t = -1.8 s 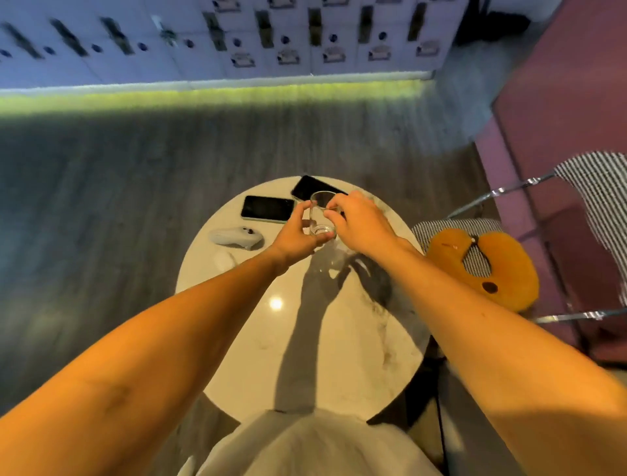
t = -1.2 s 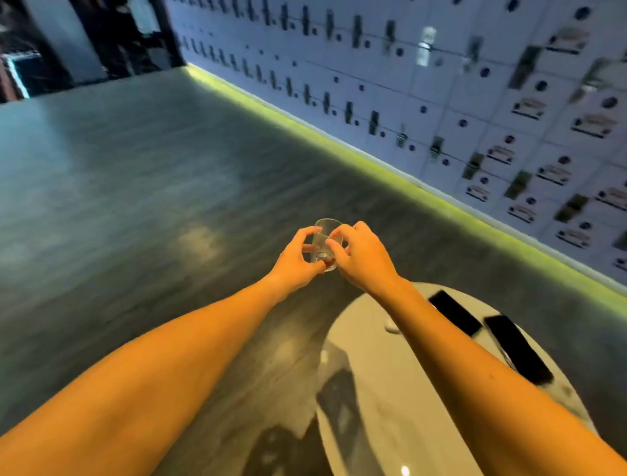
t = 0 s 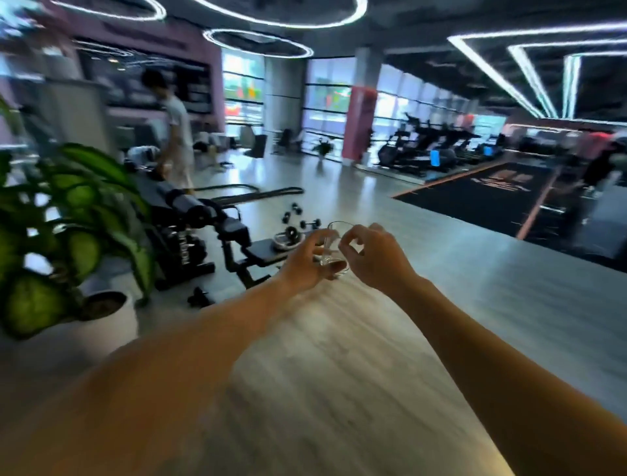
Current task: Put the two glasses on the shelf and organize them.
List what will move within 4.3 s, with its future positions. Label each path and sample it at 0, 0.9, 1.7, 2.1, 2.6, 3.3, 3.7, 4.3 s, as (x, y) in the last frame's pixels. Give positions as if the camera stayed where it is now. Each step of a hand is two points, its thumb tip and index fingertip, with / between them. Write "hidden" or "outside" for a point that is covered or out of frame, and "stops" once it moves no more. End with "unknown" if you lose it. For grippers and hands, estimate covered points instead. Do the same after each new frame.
clear drinking glass: (338, 248) (22, 173) outside outside outside outside hidden hidden
left hand: (345, 265)/(335, 236) (37, 180)/(7, 161) outside outside outside outside unknown
right hand: (341, 244)/(342, 243) (23, 161)/(21, 164) outside outside outside outside unknown

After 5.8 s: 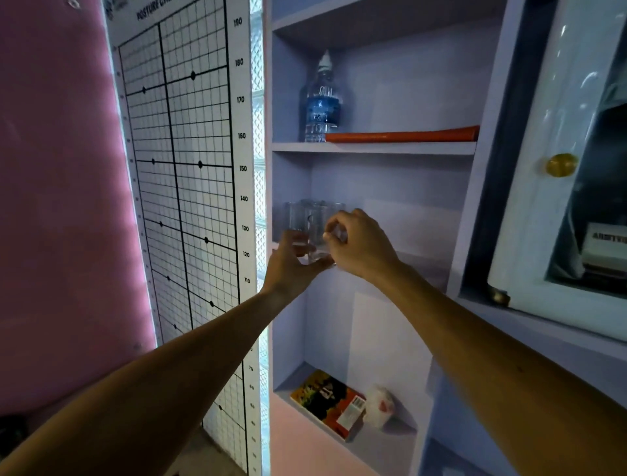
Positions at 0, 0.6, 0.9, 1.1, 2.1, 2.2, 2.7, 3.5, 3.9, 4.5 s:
clear drinking glass: (324, 236) (344, 228) (346, 227) (346, 225) (349, 218) stops
clear drinking glass: hidden (316, 220) (316, 220) (316, 220) (313, 224) (311, 222) (348, 224) (375, 228) stops
left hand: (336, 259)/(309, 237) (352, 248)/(333, 234) (350, 248)/(342, 237) (351, 246)/(345, 235) (317, 238)/(311, 232) (317, 239)/(308, 230) (357, 242)/(343, 234) (374, 244)/(366, 230) (329, 236)/(326, 231) (305, 235)/(295, 223)
right hand: (323, 234)/(328, 228) (344, 221)/(349, 213) (351, 225)/(361, 206) (351, 227)/(359, 208) (319, 216)/(319, 207) (314, 215)/(318, 210) (355, 218)/(357, 213) (384, 227)/(387, 215) (341, 215)/(341, 206) (301, 213)/(305, 209)

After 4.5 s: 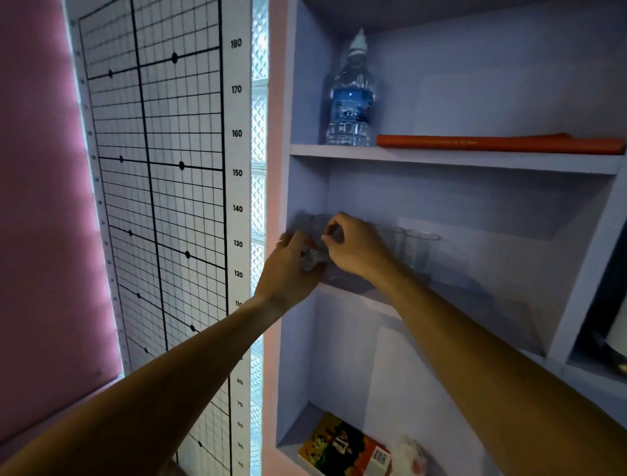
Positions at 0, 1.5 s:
clear drinking glass: (315, 243) (454, 266)
left hand: (331, 265)/(317, 248) (443, 281)/(436, 260)
right hand: (327, 236)/(330, 230) (452, 256)/(466, 241)

